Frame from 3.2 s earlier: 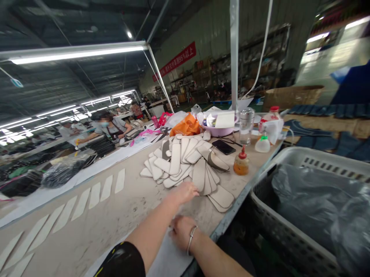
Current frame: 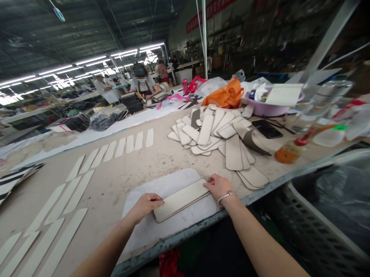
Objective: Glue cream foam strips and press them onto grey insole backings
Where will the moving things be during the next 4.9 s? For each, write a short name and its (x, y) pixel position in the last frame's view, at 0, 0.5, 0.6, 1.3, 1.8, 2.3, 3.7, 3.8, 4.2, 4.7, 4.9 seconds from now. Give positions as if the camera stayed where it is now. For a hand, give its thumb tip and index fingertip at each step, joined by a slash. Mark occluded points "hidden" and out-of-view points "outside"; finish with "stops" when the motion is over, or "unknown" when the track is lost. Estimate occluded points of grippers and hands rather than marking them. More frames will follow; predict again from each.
left hand: (163, 202)/(162, 205) (161, 203)/(158, 199) (156, 202)/(153, 195) (154, 208)/(156, 208) (154, 207)/(156, 209) (153, 208)/(154, 210) (154, 211)/(157, 208) (154, 210)/(157, 208) (153, 208)/(153, 200) (171, 214)/(168, 194) (169, 210)/(169, 193)
right hand: (205, 184)/(209, 183) (204, 185)/(208, 186) (204, 185)/(208, 185) (203, 185)/(207, 186) (204, 184)/(207, 185) (204, 184)/(206, 187) (172, 227)/(168, 202) (184, 205)/(185, 186) (195, 189)/(200, 176) (201, 188)/(204, 173) (203, 180)/(202, 173)

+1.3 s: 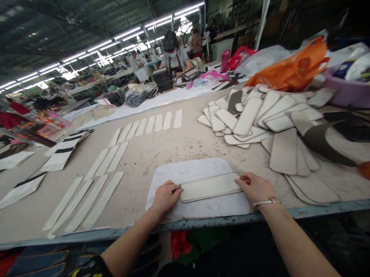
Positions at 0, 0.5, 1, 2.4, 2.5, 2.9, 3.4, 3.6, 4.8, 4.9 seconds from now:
cream foam strip: (210, 186) (208, 188) (211, 187) (210, 185) (207, 185) (203, 185) (208, 182) (205, 181) (234, 118) (234, 118)
grey insole backing: (210, 189) (210, 189) (210, 189) (210, 187) (207, 187) (205, 188) (211, 186) (209, 184) (235, 119) (235, 119)
grey insole backing: (284, 152) (284, 152) (284, 152) (284, 152) (284, 152) (284, 152) (284, 152) (284, 152) (295, 149) (293, 148)
left hand: (181, 189)/(182, 188) (182, 188)/(182, 189) (180, 188)/(181, 190) (181, 191)/(183, 189) (181, 191)/(183, 189) (180, 188)/(180, 181) (198, 199)/(197, 179) (195, 194)/(196, 178) (297, 174)/(290, 171) (292, 168)/(285, 168)
right hand: (238, 180)/(242, 182) (240, 179)/(242, 181) (239, 179)/(241, 183) (199, 213)/(196, 187) (214, 195)/(216, 176) (228, 182)/(234, 169) (235, 183)/(242, 167) (244, 175)/(241, 167) unknown

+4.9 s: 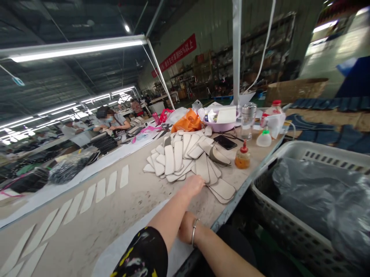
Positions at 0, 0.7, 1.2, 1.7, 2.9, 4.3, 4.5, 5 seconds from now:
cream foam strip: outside outside outside outside (132, 210) (146, 242) (147, 255) (149, 255)
grey insole backing: (202, 169) (148, 255) (148, 260) stops
left hand: (205, 184)/(204, 186) outside unknown

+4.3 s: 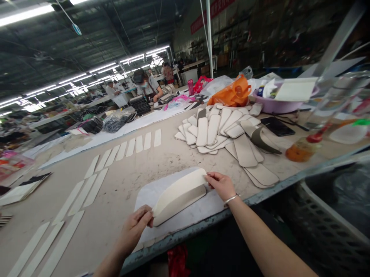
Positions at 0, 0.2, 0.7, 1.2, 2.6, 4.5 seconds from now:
cream foam strip: (179, 191) (178, 200) (179, 201) (182, 198) (183, 199) (176, 203)
left hand: (152, 212)/(150, 225) (150, 215)/(149, 230) (153, 213)/(151, 225) (151, 214)/(150, 222) (152, 214)/(149, 222) (164, 211)/(163, 204)
right hand: (206, 176)/(206, 178) (203, 184)/(204, 182) (201, 188)/(203, 187) (199, 189)/(202, 189) (199, 190)/(202, 190) (200, 185)/(200, 174)

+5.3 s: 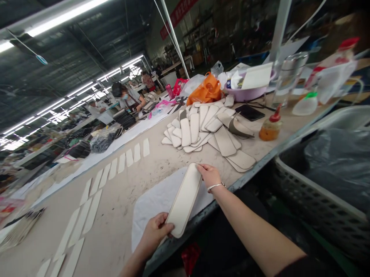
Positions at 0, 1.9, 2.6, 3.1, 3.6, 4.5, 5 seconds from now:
cream foam strip: (185, 200) (180, 132) stops
grey insole backing: (186, 201) (180, 133) stops
cream foam strip: (74, 258) (74, 258) (74, 258) (74, 258) outside (160, 214) (175, 195)
grey insole backing: (224, 142) (218, 137) (196, 170) (178, 197) stops
left hand: (176, 225)/(175, 223) (214, 147)/(217, 148) (110, 253)/(113, 247) outside outside (129, 223)/(123, 230) (150, 207)/(150, 210)
right hand: (198, 166)/(196, 167) (185, 185)/(185, 181) unknown

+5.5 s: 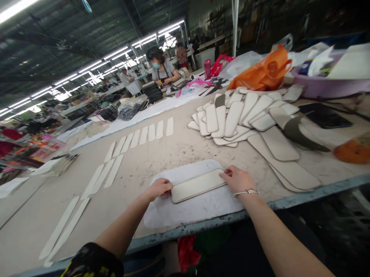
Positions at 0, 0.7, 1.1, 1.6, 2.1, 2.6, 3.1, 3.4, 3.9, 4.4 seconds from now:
grey insole backing: (199, 188) (199, 188) (199, 188) (199, 188) (199, 188) (196, 188) (194, 187) (199, 184) (199, 183) (191, 182)
left hand: (171, 189)/(170, 191) (172, 191)/(170, 195) (172, 190)/(171, 193) (173, 189)/(171, 192) (172, 190)/(166, 187) (173, 189)/(167, 191) (170, 187)/(165, 187) (187, 200)/(185, 183) (187, 201)/(183, 183) (179, 190)/(177, 185)
right hand: (221, 174)/(225, 175) (220, 174)/(225, 176) (221, 174)/(224, 175) (221, 174)/(224, 175) (220, 175)/(224, 177) (188, 210)/(184, 188) (209, 185)/(215, 169) (209, 186)/(215, 169) (209, 185)/(215, 170) (222, 179)/(222, 165)

